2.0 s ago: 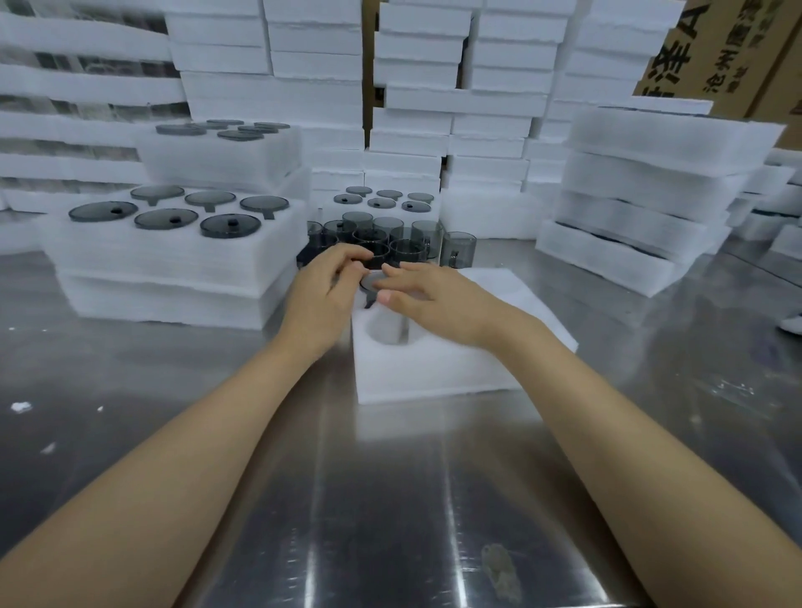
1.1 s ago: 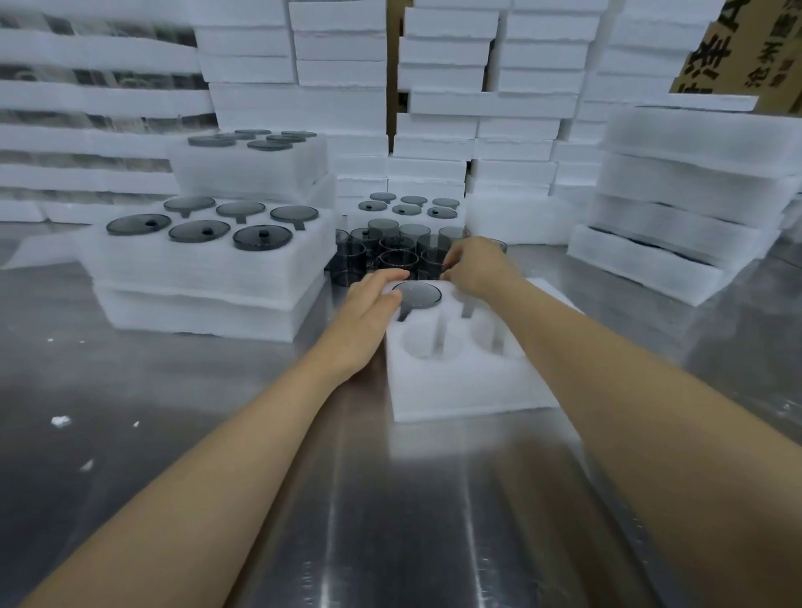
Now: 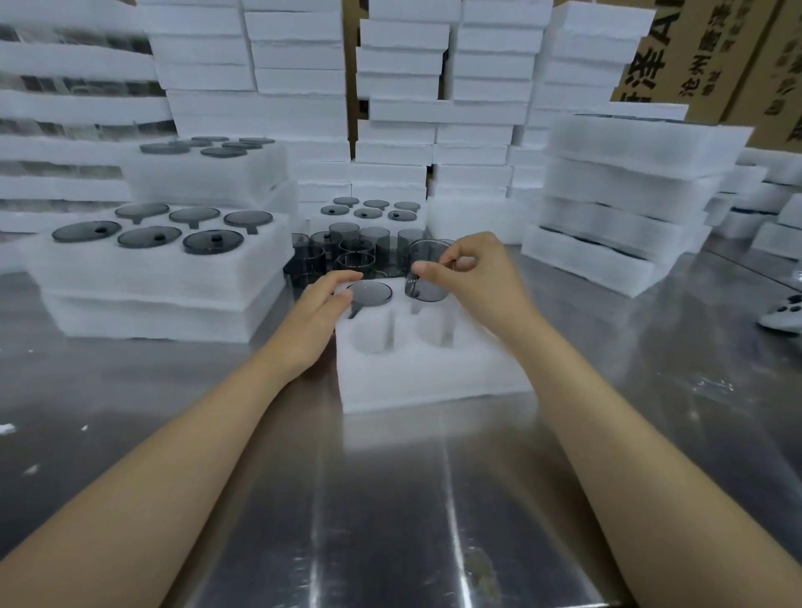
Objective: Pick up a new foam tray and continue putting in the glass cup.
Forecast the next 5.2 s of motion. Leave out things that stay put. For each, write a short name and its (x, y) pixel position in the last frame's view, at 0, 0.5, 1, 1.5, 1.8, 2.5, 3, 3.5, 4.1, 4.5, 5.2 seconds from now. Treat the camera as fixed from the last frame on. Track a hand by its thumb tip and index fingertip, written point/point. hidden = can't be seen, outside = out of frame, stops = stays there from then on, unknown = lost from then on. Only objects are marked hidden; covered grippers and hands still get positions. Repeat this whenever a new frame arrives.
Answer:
smoky glass cup: (430, 270) (426, 280) (420, 290) stops
smoky glass cup: hidden hidden hidden hidden (364, 262) (457, 214) (489, 251) (480, 273) (475, 280) (474, 289) (478, 286)
right hand: (412, 261)/(443, 275) (417, 286)/(413, 237) (401, 299)/(410, 271) (391, 213)/(375, 208) (370, 267)/(352, 260) (467, 208)/(466, 222) (475, 228)/(504, 224) (452, 266)/(477, 241) (476, 257)/(471, 249) (464, 274)/(455, 269) (457, 270)/(453, 254)

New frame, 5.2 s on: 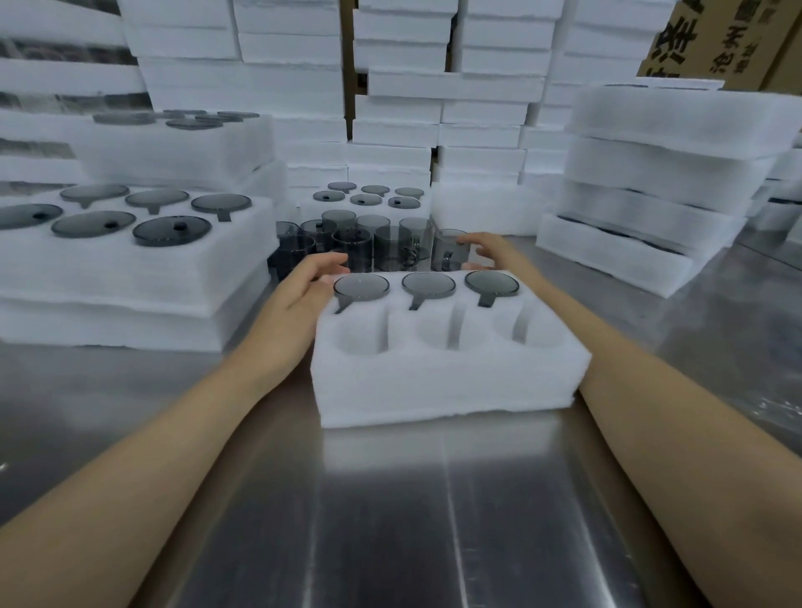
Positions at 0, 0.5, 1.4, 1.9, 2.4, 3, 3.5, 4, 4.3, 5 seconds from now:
smoky glass cup: (451, 249) (544, 247) (427, 235) (374, 313) (364, 326) (366, 339) stops
smoky glass cup: (415, 241) (415, 241) (415, 241) (415, 241) (415, 241) (415, 241) (415, 241) (439, 242) (506, 239) (479, 235)
left hand: (334, 276)/(352, 253) (327, 280)/(344, 259) (327, 274)/(343, 259) (325, 275)/(343, 262) (327, 276)/(347, 270) (329, 274)/(345, 267) (340, 277)/(360, 270) (338, 277)/(359, 273) (338, 274)/(352, 273) (330, 274)/(344, 271)
right hand: (466, 265)/(461, 247) (541, 253)/(541, 257) (421, 248)/(417, 261) (340, 313)/(406, 319) (322, 344)/(373, 327) (524, 214)/(498, 219) (461, 256)/(459, 243) (455, 248)/(447, 228) (507, 239)/(511, 246) (450, 238)/(469, 232)

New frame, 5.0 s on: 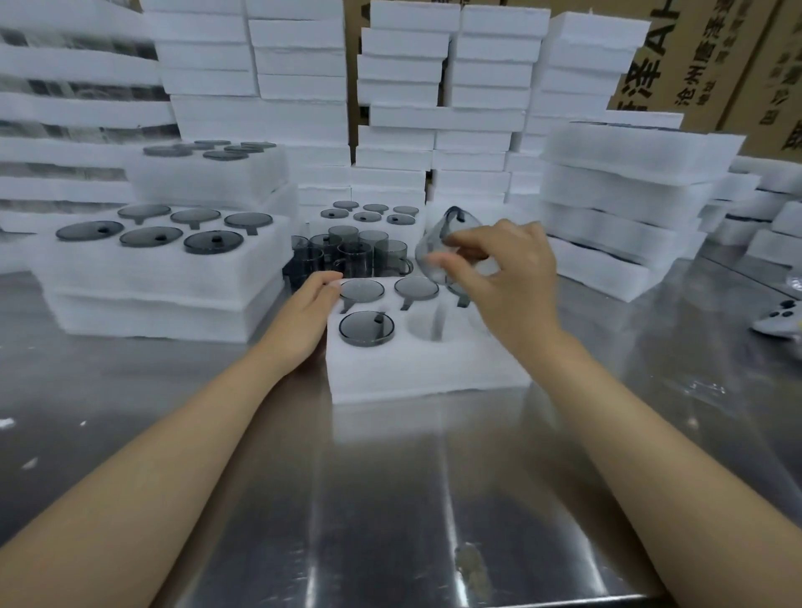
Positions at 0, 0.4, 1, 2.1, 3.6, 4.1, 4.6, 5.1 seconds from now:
white foam tray: (429, 340) (430, 342) (429, 342) (437, 349) (431, 338) (409, 330) stops
smoky glass cup: (449, 244) (420, 311) (434, 316) (422, 317) stops
smoky glass cup: (391, 258) (391, 258) (391, 258) (391, 258) (528, 256) (458, 262) (466, 296) (469, 304)
left hand: (337, 279)/(348, 277) (336, 277)/(349, 277) (338, 279)/(349, 280) (337, 282)/(354, 278) (351, 303)/(354, 271) (317, 291)/(311, 262) (324, 287)/(325, 271) (328, 285)/(329, 271)
right hand: (431, 248)/(447, 244) (388, 291)/(420, 298) (415, 254)/(425, 268) (459, 271)/(462, 265) (519, 242)/(514, 252) (439, 275)/(476, 283) (444, 306)/(477, 279) (454, 317)/(435, 268)

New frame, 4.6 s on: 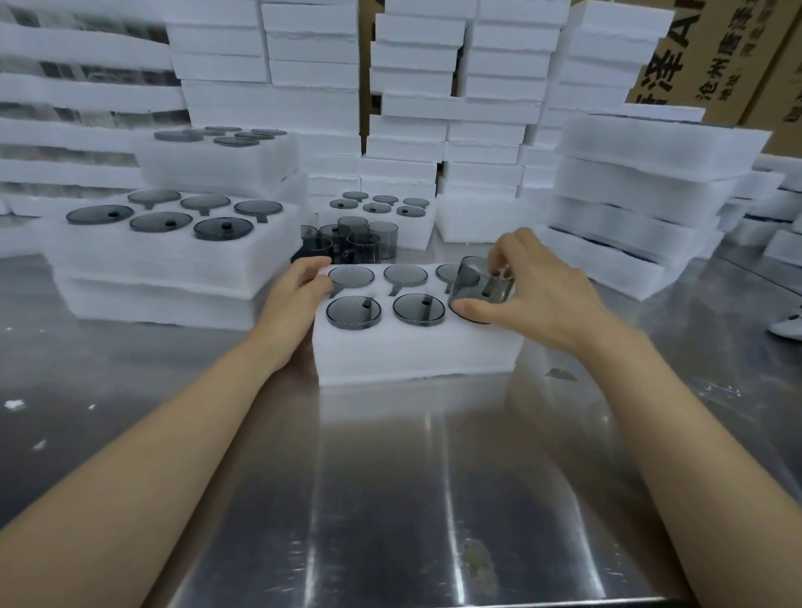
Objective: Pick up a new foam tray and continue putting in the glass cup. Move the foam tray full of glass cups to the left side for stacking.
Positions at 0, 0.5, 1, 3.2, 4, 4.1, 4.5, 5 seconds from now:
white foam tray: (417, 323) (419, 322) (416, 324) (161, 198) stops
white foam tray: (484, 219) (484, 219) (484, 219) (484, 219) (486, 212) (486, 209) (436, 178) (415, 312)
smoky glass cup: (480, 290) (482, 298) (472, 310) (223, 167) stops
left hand: (334, 277)/(334, 261) (337, 275)/(339, 261) (339, 276)/(335, 262) (315, 260)/(343, 262) (337, 273)/(362, 275) (334, 272)/(362, 276) (329, 267)/(350, 266) (303, 255)/(332, 262)
right hand: (456, 299)/(490, 273) (465, 311)/(446, 260) (443, 355)/(440, 275) (346, 189)/(341, 168) (482, 234)/(474, 208) (485, 233)/(481, 211) (447, 237)/(447, 219) (396, 335)/(375, 279)

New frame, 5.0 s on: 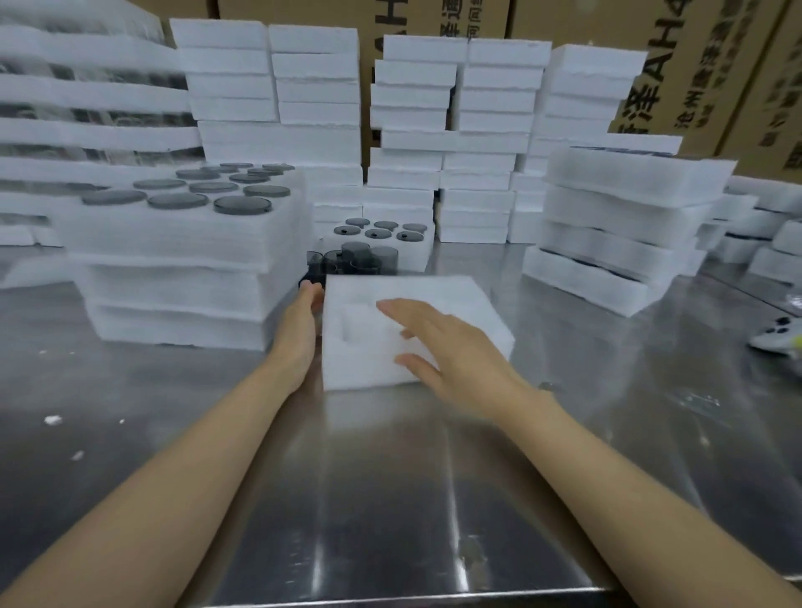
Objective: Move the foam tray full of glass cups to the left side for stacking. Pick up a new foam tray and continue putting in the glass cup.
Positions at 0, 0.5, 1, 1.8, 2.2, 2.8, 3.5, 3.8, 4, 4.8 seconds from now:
white foam tray: (414, 330) (404, 355) (394, 374) (394, 363) (439, 353) stops
smoky glass cup: (366, 266) (366, 266) (366, 266) (438, 258) (486, 220) (379, 290) (381, 300) stops
left hand: (311, 280)/(338, 285) (329, 324)/(365, 301) (323, 322)/(360, 290) (323, 318)/(353, 285) (349, 330)/(355, 288) (359, 322)/(372, 269) (360, 319)/(372, 278) (361, 319)/(377, 280) stops
right hand: (397, 351)/(377, 301) (532, 289)/(523, 273) (395, 287)/(380, 251) (450, 267)/(450, 267) (519, 226)/(492, 240) (400, 275)/(406, 296) (393, 275)/(385, 278) (387, 283)/(386, 275) (383, 291)/(384, 278) (394, 314)/(382, 286)

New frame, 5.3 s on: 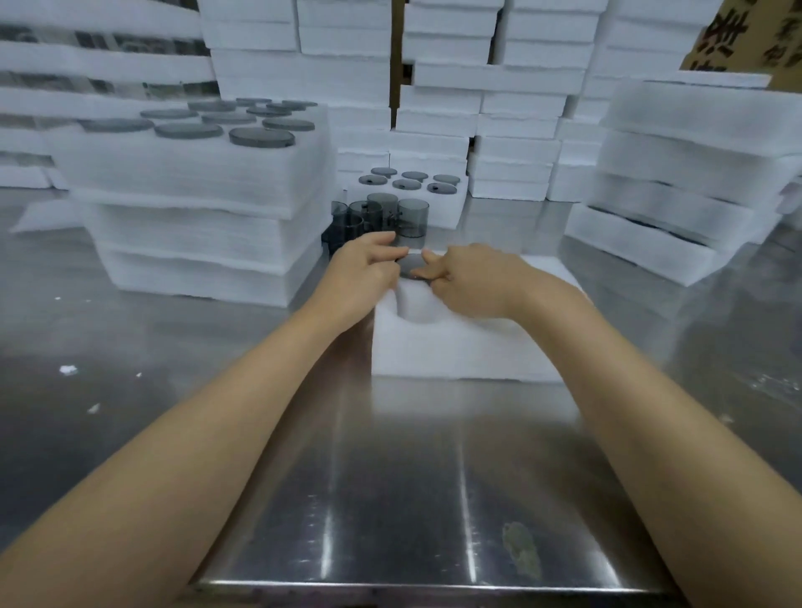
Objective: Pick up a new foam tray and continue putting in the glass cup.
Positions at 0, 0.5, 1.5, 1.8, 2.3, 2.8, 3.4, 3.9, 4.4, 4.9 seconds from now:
white foam tray: (476, 320) (436, 301) (429, 326) (437, 305) stops
smoky glass cup: (412, 265) (381, 256) stops
smoky glass cup: (412, 217) (412, 217) (470, 195) (560, 211) (497, 181) (439, 226) (436, 235) (433, 239) (429, 249) (431, 253)
left hand: (386, 268)/(407, 245) (343, 269)/(355, 225) (343, 276)/(381, 245) (345, 275)/(374, 242) (354, 270)/(374, 238) stops
right hand: (437, 273)/(405, 271) (557, 273)/(536, 264) (473, 218)/(472, 212) (560, 222)/(544, 244) (516, 206)/(499, 199) (458, 245)/(442, 230) (441, 253)/(433, 201) (449, 254)/(422, 216) (422, 271)/(415, 229) (426, 284)/(414, 251)

